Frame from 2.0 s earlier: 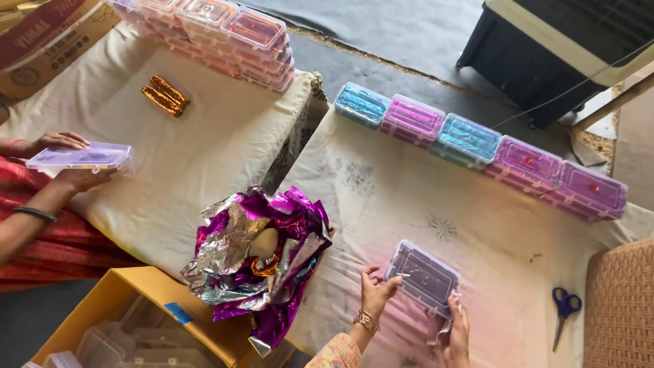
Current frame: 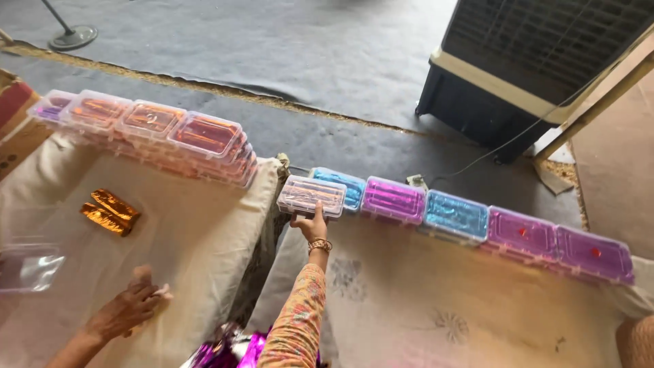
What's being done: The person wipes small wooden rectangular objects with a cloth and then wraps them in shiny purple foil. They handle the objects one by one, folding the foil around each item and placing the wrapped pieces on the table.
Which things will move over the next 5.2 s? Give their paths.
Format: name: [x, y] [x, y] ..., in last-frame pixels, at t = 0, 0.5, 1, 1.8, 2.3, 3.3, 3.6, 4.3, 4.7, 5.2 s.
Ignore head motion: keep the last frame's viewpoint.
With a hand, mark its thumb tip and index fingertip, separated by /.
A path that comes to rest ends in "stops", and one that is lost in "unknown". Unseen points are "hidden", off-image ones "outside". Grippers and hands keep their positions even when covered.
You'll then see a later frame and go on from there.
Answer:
clear plastic box with dark copper foil pieces: [312, 196] [328, 192] [327, 185] stops
left hand: [318, 200]/[293, 209] [338, 202]/[311, 208] [343, 212]/[321, 218] outside outside/[388, 360] outside outside outside outside outside

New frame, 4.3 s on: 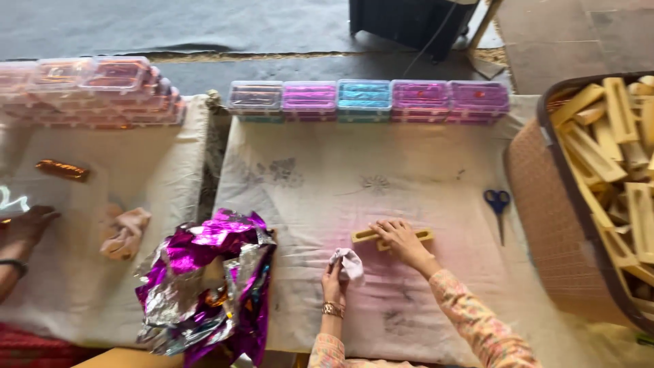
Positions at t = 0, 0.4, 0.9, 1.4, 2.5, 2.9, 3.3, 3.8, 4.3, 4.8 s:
small white cloth: [347, 264] [397, 264] [437, 266] [425, 258] [399, 246] [413, 245] [406, 243] stops
slotted wooden block: [407, 239] [411, 231] [407, 229] [399, 251] [399, 250] [398, 253] [404, 249] stops
left hand: [338, 261]/[338, 254] [390, 267]/[379, 241] [388, 244]/[388, 239] [375, 252]/[379, 257] [368, 253]/[376, 256] [371, 255]/[378, 257] [373, 256]/[380, 256] [374, 259]/[382, 259] [381, 264]/[384, 259] [374, 256]/[383, 258]
right hand: [387, 253]/[370, 227] [399, 269]/[395, 253] [436, 278]/[443, 263] [426, 260]/[424, 247] [395, 263]/[393, 255] [412, 256]/[409, 244] [409, 256]/[400, 245] [399, 257]/[403, 250] [401, 259]/[399, 246] [400, 254]/[400, 244]

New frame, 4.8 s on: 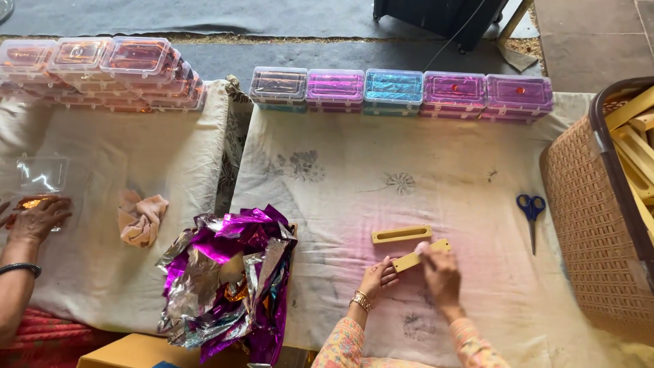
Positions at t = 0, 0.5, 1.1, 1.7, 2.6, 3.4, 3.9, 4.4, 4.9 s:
small white cloth: [422, 248] [426, 243] [431, 239] [403, 253] [439, 241] [396, 254] [404, 255] [419, 258] [434, 255]
slotted wooden block: [419, 257] [417, 252] [413, 253] [418, 254] [414, 241] [420, 244] [427, 244] [438, 254] [432, 261]
left hand: [387, 257]/[397, 260] [388, 258]/[394, 257] [384, 255]/[392, 256] [379, 252]/[392, 258] [396, 259]/[393, 246] [391, 263]/[388, 256] [398, 263]/[397, 256] [415, 288]/[413, 274] [411, 275]/[401, 252]
right hand: [417, 258]/[418, 248] [427, 255]/[425, 245] [424, 248]/[425, 240] [409, 258]/[410, 251] [452, 243]/[455, 235] [404, 262]/[403, 251] [407, 266]/[406, 254] [421, 264]/[422, 253] [429, 267]/[429, 255]

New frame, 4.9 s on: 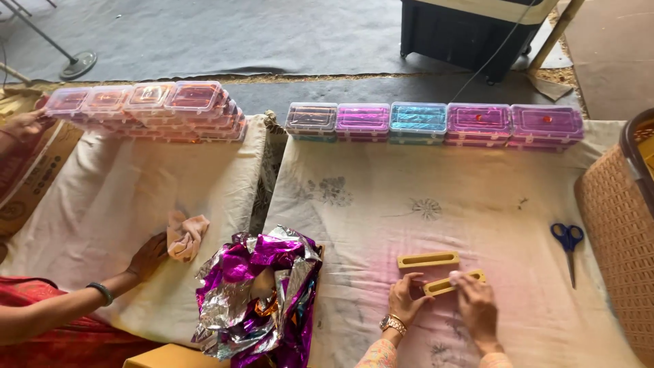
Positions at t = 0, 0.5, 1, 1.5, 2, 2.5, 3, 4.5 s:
small white cloth: [455, 277] [463, 273] [463, 266] [460, 267] [460, 273] [451, 267] [459, 263] [458, 270]
right hand: [450, 289]/[450, 277] [467, 286]/[463, 273] [465, 277]/[459, 267] [463, 279]/[457, 269] [456, 276]/[459, 271] [450, 278]/[447, 270] [462, 275]/[457, 265] [454, 274]/[456, 270]

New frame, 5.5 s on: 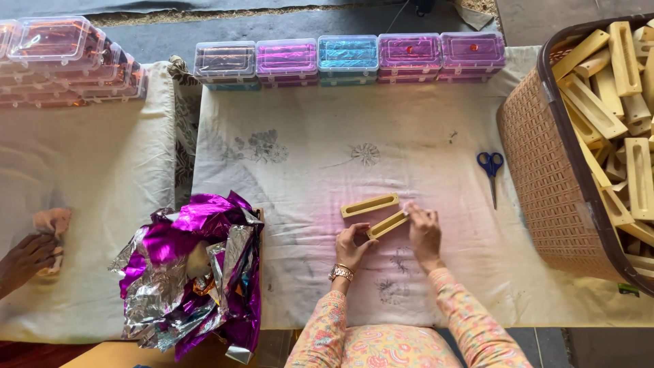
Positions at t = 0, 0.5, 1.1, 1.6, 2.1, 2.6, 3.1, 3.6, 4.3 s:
small white cloth: [408, 209] [409, 208] [383, 221] [386, 219] [390, 219] [395, 214] [399, 214] [396, 209] [374, 229]
right hand: [410, 218]/[403, 205] [408, 216]/[403, 207] [390, 232]/[384, 219] [392, 229]/[385, 220] [396, 225]/[389, 216] [399, 225]/[392, 214] [404, 226]/[395, 214] [398, 221]/[395, 209] [386, 239]/[374, 226]

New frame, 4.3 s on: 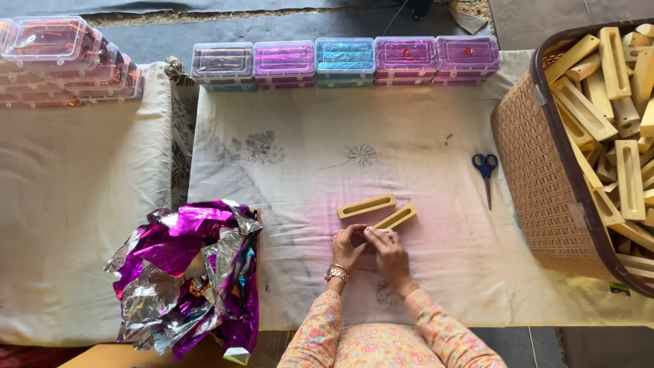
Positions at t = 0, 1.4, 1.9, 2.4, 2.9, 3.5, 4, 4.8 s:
small white cloth: [370, 232] [372, 227] [364, 232] [365, 232] [372, 227] [365, 233] [379, 229] [387, 218]
right hand: [382, 241]/[370, 229] [388, 239]/[373, 223] [382, 242]/[368, 227] [382, 241]/[369, 227] [387, 236]/[375, 223] [381, 245]/[369, 231] [385, 240]/[376, 229] [395, 230]/[386, 218]

